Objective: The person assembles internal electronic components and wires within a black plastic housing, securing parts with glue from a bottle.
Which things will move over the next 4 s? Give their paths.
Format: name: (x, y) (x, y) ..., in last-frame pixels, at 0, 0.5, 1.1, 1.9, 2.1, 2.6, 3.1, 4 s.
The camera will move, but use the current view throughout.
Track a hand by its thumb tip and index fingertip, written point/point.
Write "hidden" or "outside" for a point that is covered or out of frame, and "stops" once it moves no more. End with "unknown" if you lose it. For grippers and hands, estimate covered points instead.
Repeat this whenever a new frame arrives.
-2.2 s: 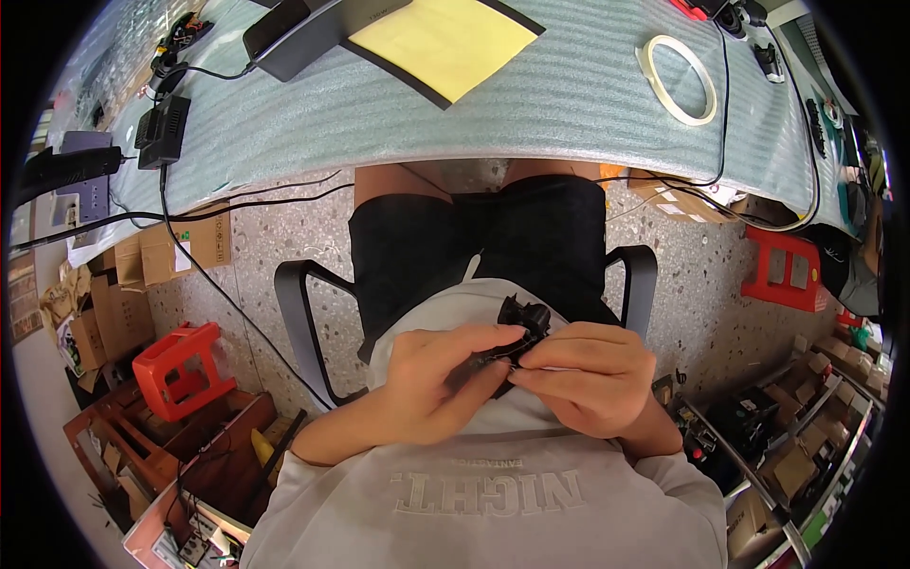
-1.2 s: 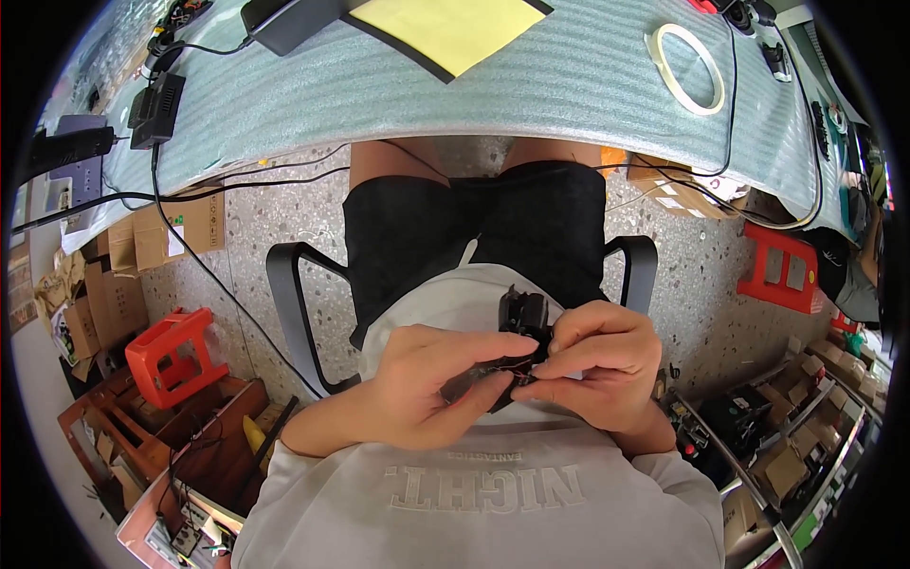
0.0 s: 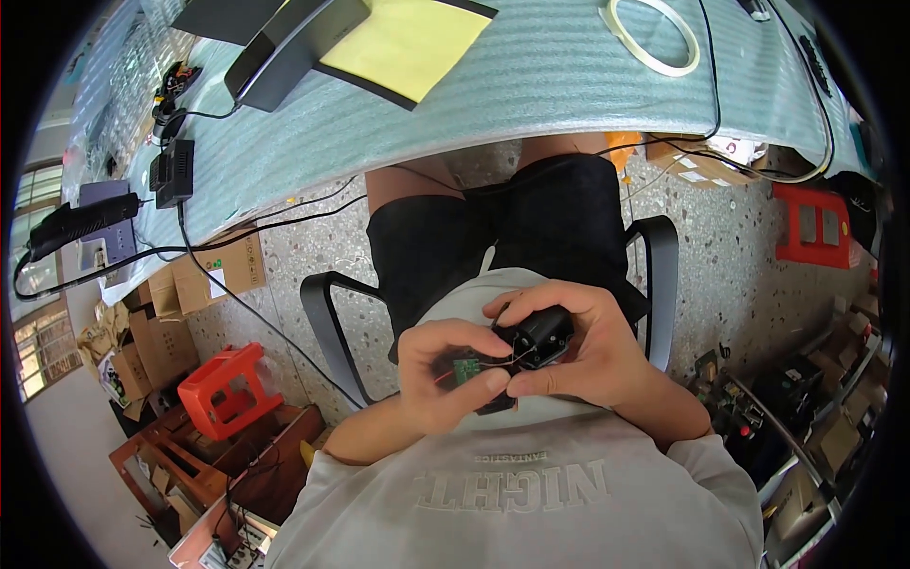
black plastic housing with circuit board: (515, 356) (508, 367) (487, 316) (518, 313) (516, 272) (505, 282) (488, 279) (518, 306)
small battery with yellow tape: hidden hidden hidden hidden hidden (563, 292) (545, 315) (564, 339)
left hand: (495, 379)/(498, 350) (509, 407)/(508, 370) (501, 330)/(485, 305) (506, 340)/(524, 293) (508, 312)/(513, 243) (509, 319)/(522, 302) (489, 307)/(489, 283) (530, 344)/(540, 329)
right hand: (513, 401)/(502, 323) (516, 409)/(514, 327) (527, 293)/(561, 234) (559, 310)/(559, 292) (511, 333)/(523, 302) (570, 315)/(573, 284) (569, 314)/(556, 300) (590, 327)/(553, 325)

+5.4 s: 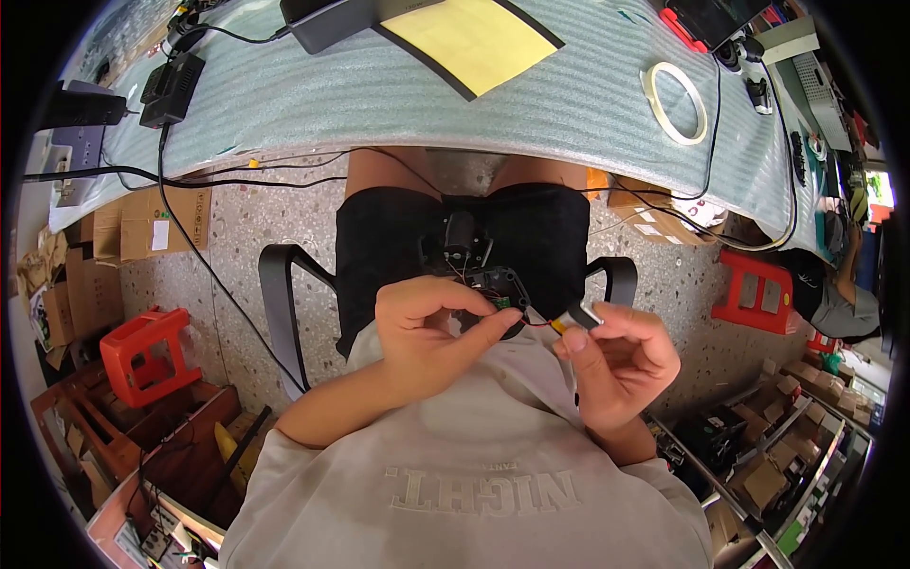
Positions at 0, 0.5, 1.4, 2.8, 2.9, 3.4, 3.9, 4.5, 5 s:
black plastic housing with circuit board: (491, 284) (498, 286) (498, 285) (508, 284) (505, 285) stops
small battery with yellow tape: (576, 319) (552, 296) (543, 327) (493, 313) (493, 313) (491, 317) (492, 314) (481, 313) (496, 312)
left hand: (508, 319)/(497, 312) (518, 327)/(518, 305) (503, 314)/(515, 294) (491, 332)/(493, 263) (492, 333)/(501, 268) (488, 332)/(495, 271) (492, 335)/(493, 261) (483, 315)/(479, 249) (482, 330)/(499, 270)
right hand: (564, 340)/(592, 310) (553, 314)/(579, 297) (535, 347)/(564, 326) (515, 331)/(506, 315) (516, 332)/(510, 316) (510, 335)/(506, 325) (514, 329)/(513, 321) (505, 342)/(511, 330) (521, 311)/(521, 298)

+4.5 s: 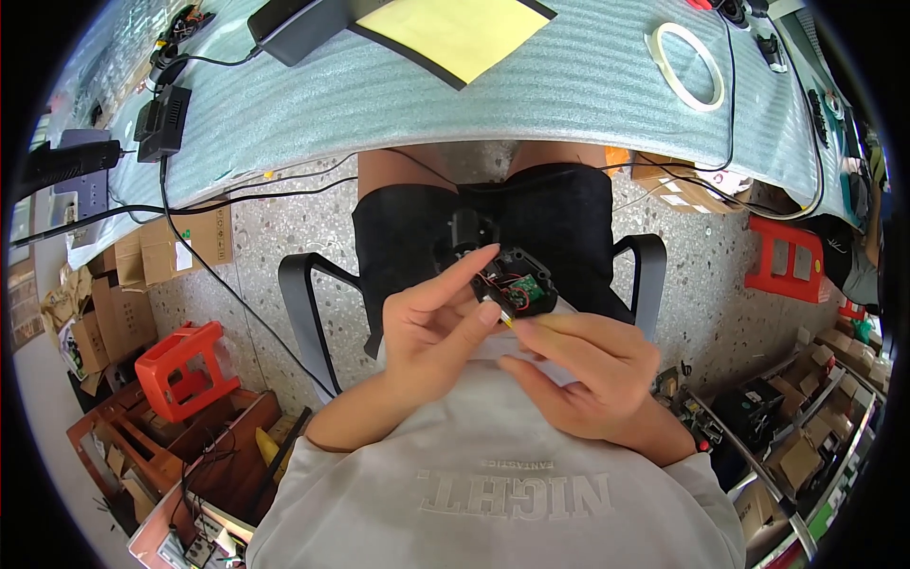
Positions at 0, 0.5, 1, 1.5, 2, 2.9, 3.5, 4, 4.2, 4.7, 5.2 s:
black plastic housing with circuit board: (513, 282) (520, 285) (522, 270) (518, 265) (482, 277) (460, 208) (488, 239) (484, 247) stops
small battery with yellow tape: (499, 312) (515, 310) (512, 301) hidden hidden (454, 229) (485, 273) (485, 278) (485, 273) stops
translucent glue bottle: hidden hidden hidden hidden outside (635, 63) (531, 277) (515, 292) stops
left hand: (502, 312)/(492, 243) (502, 328)/(513, 265) (497, 298)/(501, 232) (516, 287)/(509, 225) (474, 321)/(474, 242) (481, 257)/(445, 162) (498, 294)/(472, 199) (488, 303)/(465, 206) (489, 300)/(466, 204) (491, 301)/(472, 206) (495, 296)/(476, 199)
right hand: (526, 340)/(530, 329) (542, 306)/(539, 294) (527, 308)/(533, 289) (510, 311)/(515, 288) (715, 235)/(727, 216) (716, 131)/(662, 37) (570, 322)/(532, 233) (570, 328)/(518, 250) (571, 331)/(516, 253) (566, 335)/(535, 257) (575, 329)/(537, 254)

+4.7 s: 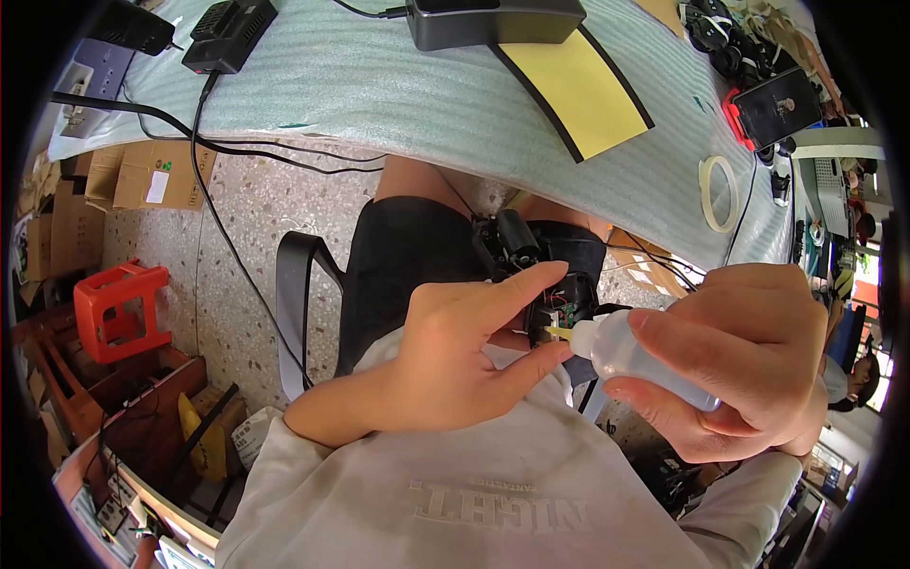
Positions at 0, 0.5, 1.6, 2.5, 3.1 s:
black plastic housing with circuit board: (559, 302) (557, 301) (551, 311) (561, 336) (561, 334)
small battery with yellow tape: (553, 323) (553, 321) (549, 333) (551, 360) (547, 358)
translucent glue bottle: (644, 356) (644, 353) (662, 337) (682, 375) (718, 380)
left hand: (540, 344)/(555, 264) (546, 341)/(562, 260) (547, 355)/(549, 224) (548, 387)/(564, 258) (548, 390)/(558, 256)
right hand: (630, 384)/(654, 334) (633, 381)/(651, 332) (645, 364)/(668, 310) (646, 402)/(689, 343) (671, 421)/(723, 356)

